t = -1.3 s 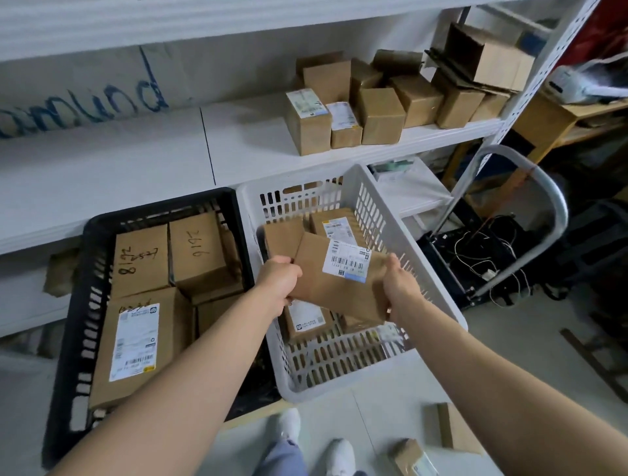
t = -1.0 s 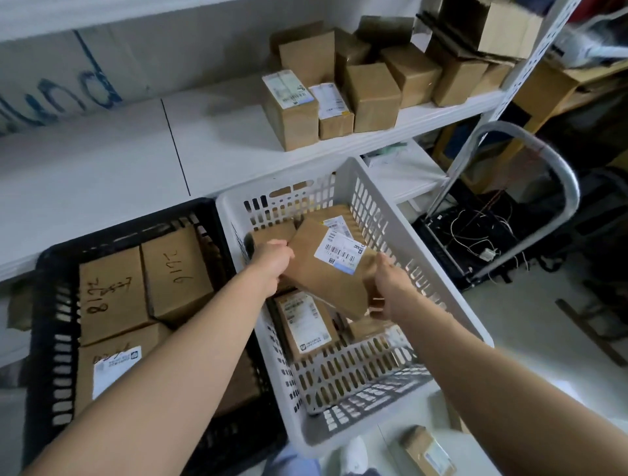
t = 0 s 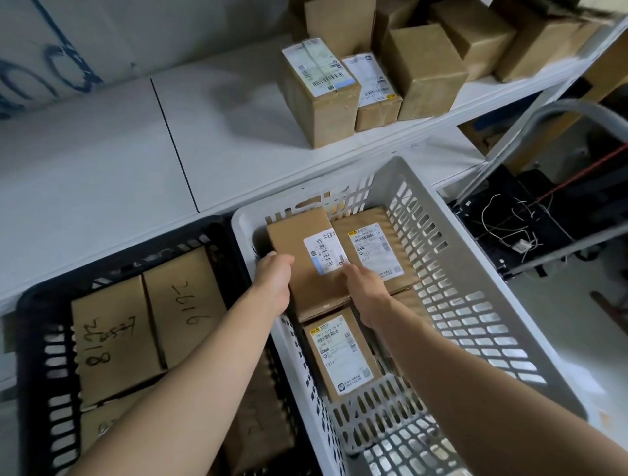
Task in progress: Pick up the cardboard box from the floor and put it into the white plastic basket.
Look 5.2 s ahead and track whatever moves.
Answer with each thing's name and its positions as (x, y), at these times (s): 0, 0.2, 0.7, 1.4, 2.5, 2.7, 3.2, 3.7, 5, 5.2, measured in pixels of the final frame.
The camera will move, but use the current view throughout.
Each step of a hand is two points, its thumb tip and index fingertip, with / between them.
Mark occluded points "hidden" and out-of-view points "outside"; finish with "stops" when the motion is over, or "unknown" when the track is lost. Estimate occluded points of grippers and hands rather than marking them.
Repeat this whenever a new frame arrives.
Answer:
left hand: (292, 261)/(295, 254) (296, 247)/(297, 241) (603, 266)/(589, 241) unknown
right hand: (348, 265)/(339, 275) (362, 258)/(354, 268) outside unknown

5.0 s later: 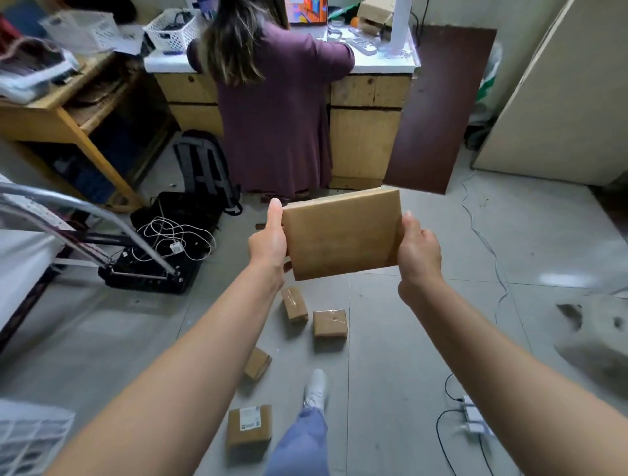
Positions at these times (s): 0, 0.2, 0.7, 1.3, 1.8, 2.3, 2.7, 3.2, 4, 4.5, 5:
cardboard box marked 2613: (342, 234) (328, 276) (134, 384) outside outside outside outside outside outside stops
left hand: (278, 201)/(295, 227) (256, 264)/(270, 276) outside/(2, 430) outside unknown
right hand: (411, 212)/(400, 228) (407, 251)/(386, 263) (210, 317)/(199, 351) outside outside outside outside outside outside outside (210, 391)/(209, 409)

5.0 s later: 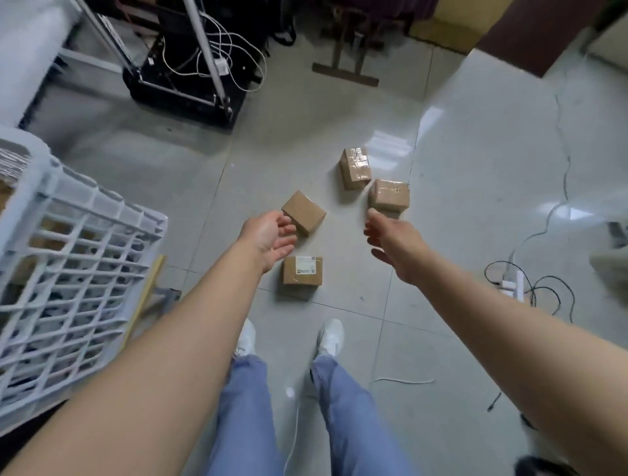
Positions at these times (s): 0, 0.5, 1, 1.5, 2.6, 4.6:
cardboard box with pale green label: (302, 271) (302, 271) (307, 266) (312, 167) outside outside
left hand: (281, 217)/(291, 224) (283, 257)/(284, 259) (286, 251)/(293, 260) (264, 150)/(277, 159) outside outside
right hand: (367, 211)/(362, 230) (323, 253)/(318, 264) (320, 254)/(315, 264) (346, 144)/(331, 159) outside outside

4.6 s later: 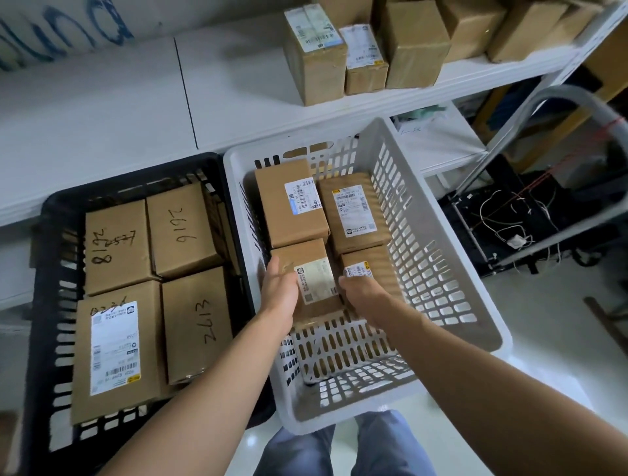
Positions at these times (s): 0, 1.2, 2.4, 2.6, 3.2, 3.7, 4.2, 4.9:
cardboard box with large blue-white label: (470, 399) (470, 399) (574, 395) outside outside (470, 204) (375, 180) (364, 181)
left hand: (293, 272)/(275, 250) (627, 393)/(622, 399) (570, 355)/(557, 369) outside outside (409, 203)/(402, 178) (341, 162)/(332, 150) (343, 187)/(341, 172)
right hand: (343, 282)/(340, 286) outside (619, 416)/(587, 408) outside outside (526, 196)/(510, 187) (395, 192)/(405, 198) (368, 198)/(367, 202)

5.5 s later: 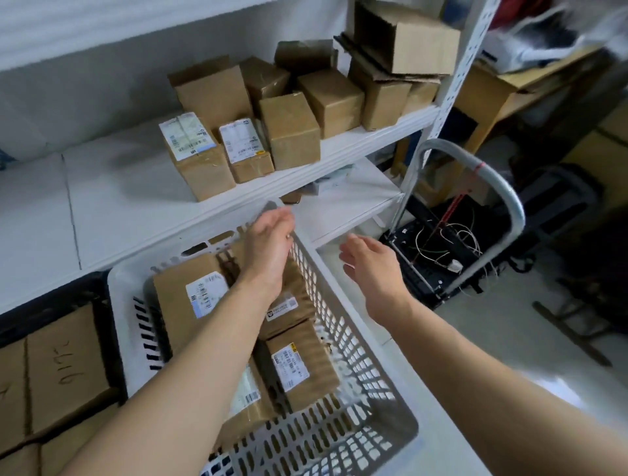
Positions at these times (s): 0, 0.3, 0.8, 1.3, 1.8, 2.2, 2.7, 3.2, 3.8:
taped cardboard box with yellow-cornered label: outside outside outside outside outside outside outside outside (450, 416)
left hand: (293, 222)/(297, 209) (560, 268)/(580, 260) outside outside outside outside outside outside outside
right hand: (349, 237)/(340, 243) (570, 307)/(551, 325) outside outside outside outside outside outside (579, 431)/(541, 421)

